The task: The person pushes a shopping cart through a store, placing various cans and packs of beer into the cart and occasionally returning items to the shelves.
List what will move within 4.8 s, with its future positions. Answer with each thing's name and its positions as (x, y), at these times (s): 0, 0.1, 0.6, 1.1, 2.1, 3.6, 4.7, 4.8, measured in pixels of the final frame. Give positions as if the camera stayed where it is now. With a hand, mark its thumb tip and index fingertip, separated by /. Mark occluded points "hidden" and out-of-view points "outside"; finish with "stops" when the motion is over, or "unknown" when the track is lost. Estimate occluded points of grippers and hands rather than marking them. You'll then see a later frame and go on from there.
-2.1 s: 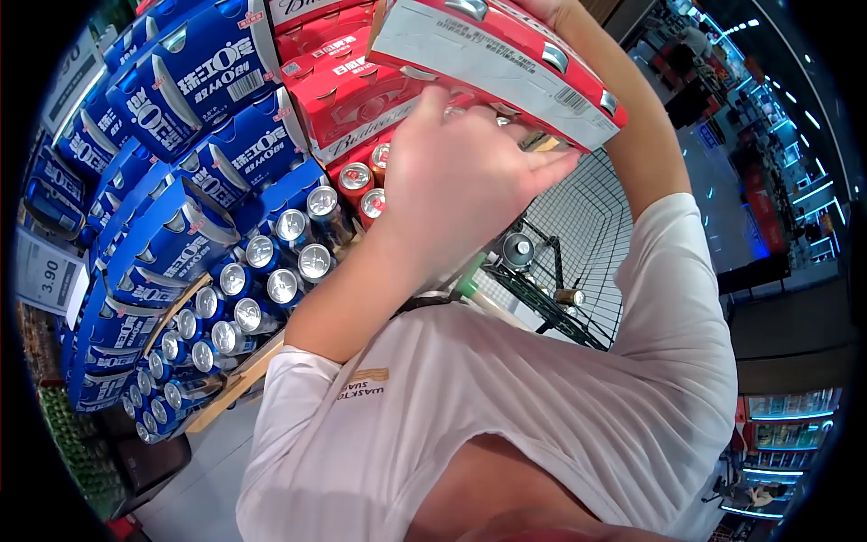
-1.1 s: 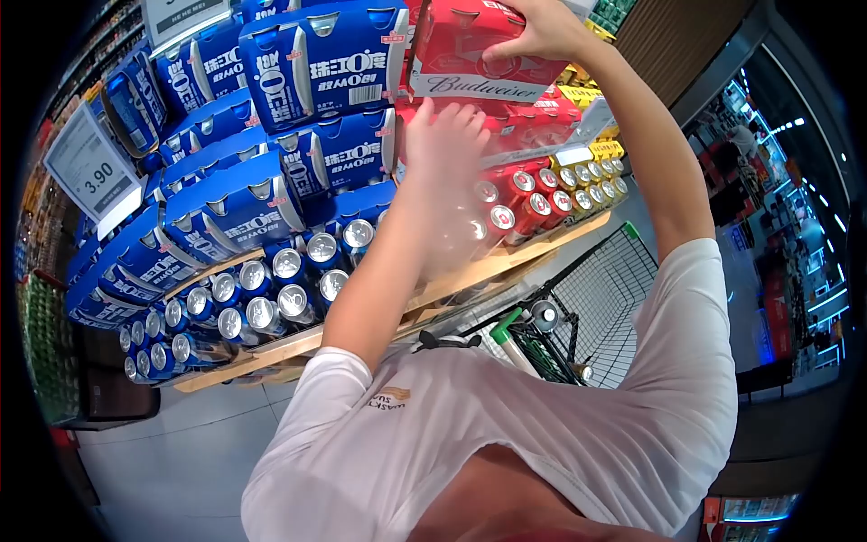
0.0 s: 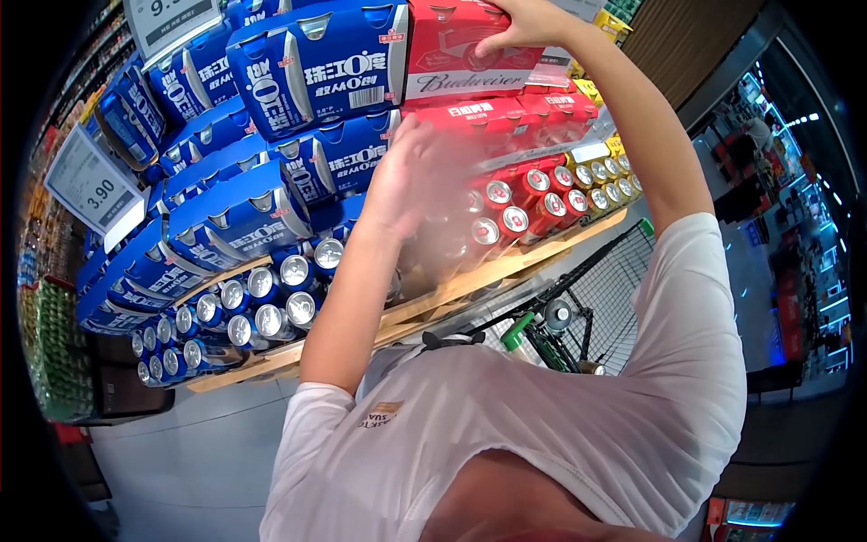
wire shopping cart with green trim: (585, 305) (585, 305) (585, 305) (585, 305) (611, 338) (533, 415) (469, 460) (468, 462)
blue Zhujiang beer can: hidden hidden hidden hidden (595, 370) (595, 370) (485, 471) (482, 470)
left hand: (429, 125)/(419, 118) (432, 126)/(418, 118) (433, 127)/(415, 120) (432, 127)/(415, 116) (557, 312)/(555, 307) (451, 371)/(442, 363) (375, 429)/(368, 424) (375, 430)/(368, 425)
right hand: (479, 53)/outside (480, 53)/outside (476, 45)/outside (480, 49)/outside (598, 379)/(598, 375) (544, 483)/(541, 488) (487, 455)/(501, 447) (479, 455)/(491, 445)

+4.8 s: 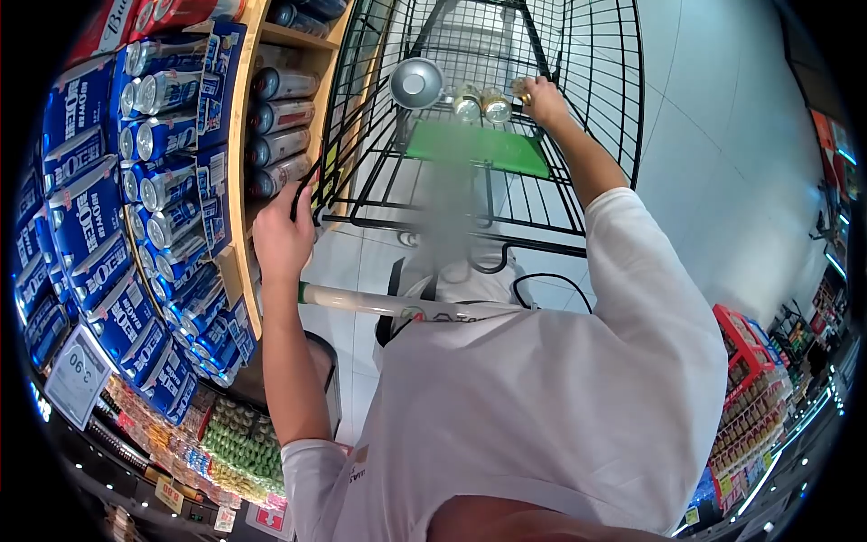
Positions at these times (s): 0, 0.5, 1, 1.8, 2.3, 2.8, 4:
wire shopping cart with green trim: (474, 111) (477, 84) (433, 107) (317, 208) (317, 208) (317, 208) (434, 180)
blue Zhujiang beer can: (538, 119) (547, 125) (549, 81) (223, 230) (192, 270) (195, 259) hidden
left hand: (306, 188)/(303, 191) (302, 194)/(297, 182) (302, 182)/(292, 170) (185, 347)/(193, 330) (196, 327)/(200, 312) (198, 315)/(199, 293) (331, 211)/(307, 178)
right hand: (526, 107)/(527, 86) (546, 131)/(544, 102) (563, 86)/(578, 68) (166, 316)/(159, 283) (192, 359)/(158, 348) (194, 311)/(168, 309) (577, 258)/(592, 240)

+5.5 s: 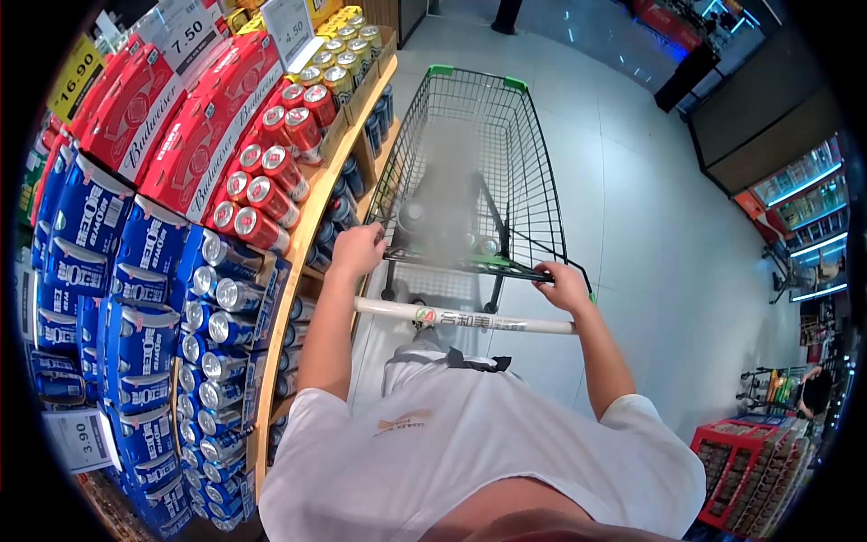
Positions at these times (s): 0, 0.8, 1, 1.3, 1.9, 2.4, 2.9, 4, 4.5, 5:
wire shopping cart with green trim: (471, 183) (465, 87) (462, 68) (467, 44) (447, 24) (426, 12) (383, 18) (348, 27) (334, 19) (325, 24)
gold Harbin beer can: (489, 248) (489, 248) (489, 248) (489, 248) (489, 248) (489, 248) (489, 248) (365, 51) (339, 7) outside
left hand: (384, 243)/(380, 236) (404, 121)/(409, 121) (419, 96)/(425, 95) (425, 68)/(433, 66) (432, 37)/(438, 35) (437, 14)/(433, 14) (417, 6)/(412, 14) (373, 8)/(368, 9) outside outside
right hand: (535, 283)/(538, 272) (535, 142)/(536, 132) (536, 109)/(535, 101) (528, 76)/(523, 70) (513, 38)/(509, 35) (492, 12)/(486, 9) outside (369, 49)/(359, 50) outside/(336, 1) outside

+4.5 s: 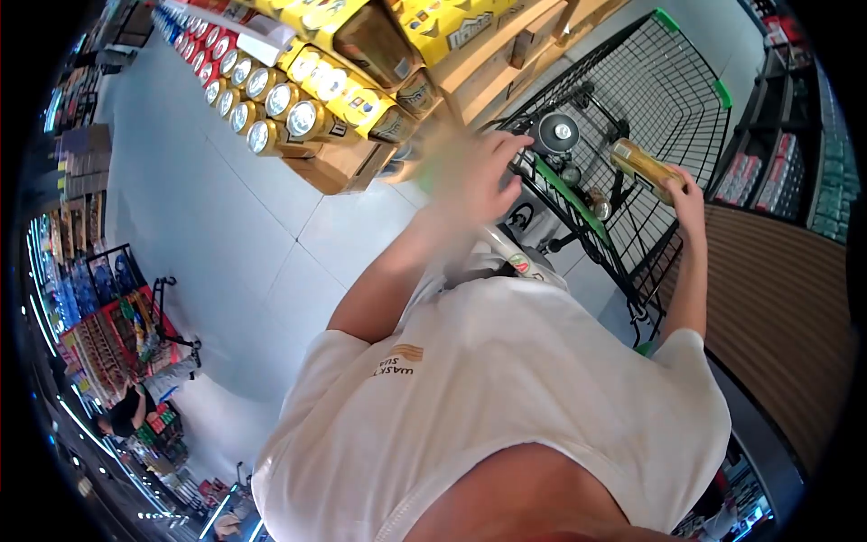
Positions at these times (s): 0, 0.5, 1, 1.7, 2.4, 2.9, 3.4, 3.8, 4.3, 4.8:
wire shopping cart with green trim: (623, 149) (620, 131) (620, 131) (620, 131) (614, 154) (622, 156) (668, 99) (689, 64) (708, 59) (705, 29)
gold Harbin beer can: (645, 168) (431, 155) (285, 173) (289, 157) (300, 162) stops
pale green beer can: (572, 175) (572, 175) (572, 175) (572, 175) (572, 175) (572, 175) (572, 175) (596, 159) (673, 123) (633, 62)
left hand: (511, 184)/(528, 143) (390, 204)/(396, 161) (265, 213)/(303, 202) (318, 180)/(323, 170) (466, 152)/(469, 145) (519, 134)/(521, 128) (572, 85)/(579, 78) (586, 71)/(597, 63) (606, 55)/(611, 43) outside/(633, 6)
right hand: (660, 180)/(664, 169) (449, 189)/(432, 91) (288, 197)/(251, 151) (296, 175)/(269, 153) (623, 297)/(626, 293) (654, 298)/(655, 295) (634, 133)/(641, 132) (612, 126)/(628, 122) (728, 94)/(717, 82) (688, 22)/outside

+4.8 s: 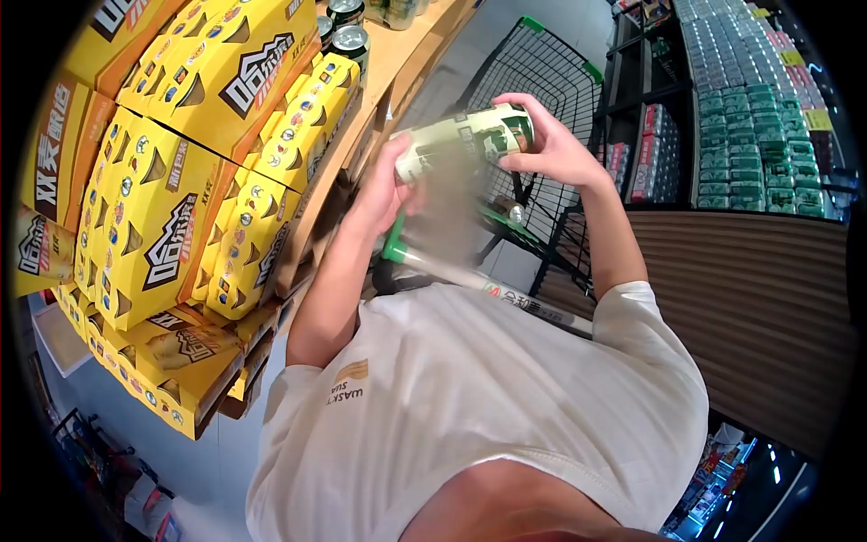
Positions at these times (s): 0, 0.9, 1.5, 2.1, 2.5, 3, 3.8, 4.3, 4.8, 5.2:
wire shopping cart with green trim: (528, 156) (528, 156) (571, 103) (555, 140) (532, 195) (510, 250) (503, 337) (476, 369) (437, 407) (437, 407)
pale green beer can: (463, 141) (430, 27) (373, 25) (379, 35) stops
gold Harbin beer can: (515, 211) (515, 211) (515, 211) (515, 211) (515, 211) (515, 211) (479, 301) (497, 325) (372, 475) (326, 490)
left hand: (395, 128)/(434, 143) (441, 78)/(447, 61) (517, 154)/(517, 138) (504, 203)/(497, 185) (488, 245)/(486, 220) (439, 334)/(450, 309) (441, 410)/(427, 387) (428, 430)/(417, 405) (367, 492)/(342, 483) (321, 516)/(327, 492)
right hand: (501, 163)/(494, 107) (419, 37)/(435, 4) (374, 43)/(376, 6) (543, 148)/(553, 129) (563, 251)/(563, 245) (498, 295)/(501, 286) (471, 304)/(490, 284) (502, 323)/(506, 319) (412, 502)/(385, 470) (331, 512)/(315, 491)

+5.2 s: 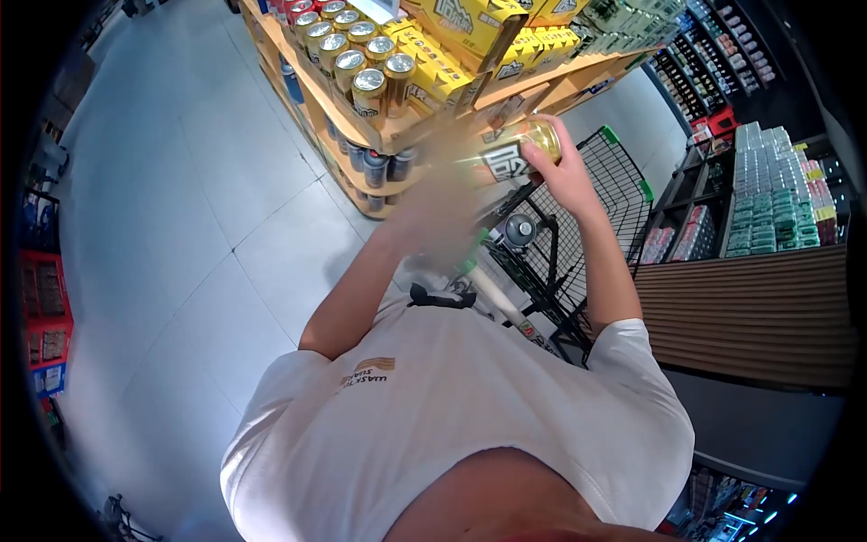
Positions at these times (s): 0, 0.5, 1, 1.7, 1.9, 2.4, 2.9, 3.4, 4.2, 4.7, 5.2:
wire shopping cart with green trim: (576, 224) (576, 224) (576, 224) (584, 210) (590, 226) (596, 233) (620, 199) (637, 174) (664, 151) (679, 145) (682, 131)
gold Harbin beer can: (508, 156) (450, 107) (417, 84) (415, 98) (415, 98) (415, 98) (415, 98) hidden hidden hidden hidden
left hand: (455, 201)/(477, 191) (393, 117)/(423, 123) (424, 118)/(399, 107) (447, 155)/(445, 147) (509, 267)/(517, 255) (542, 249)/(538, 234) (566, 178)/(571, 159) (587, 137)/(587, 125) (645, 123)/(640, 106) (660, 118)/(655, 103) (665, 109)/(659, 96)
right hand: (514, 161)/(529, 120) (447, 117)/(459, 76) (408, 100)/(420, 67) (492, 176)/(493, 140) (584, 300)/(593, 290) (591, 352)/(589, 350) (648, 292)/(653, 290) (666, 243)/(672, 242) (703, 198)/(703, 199) (711, 180)/(711, 180) (712, 164)/(712, 166)

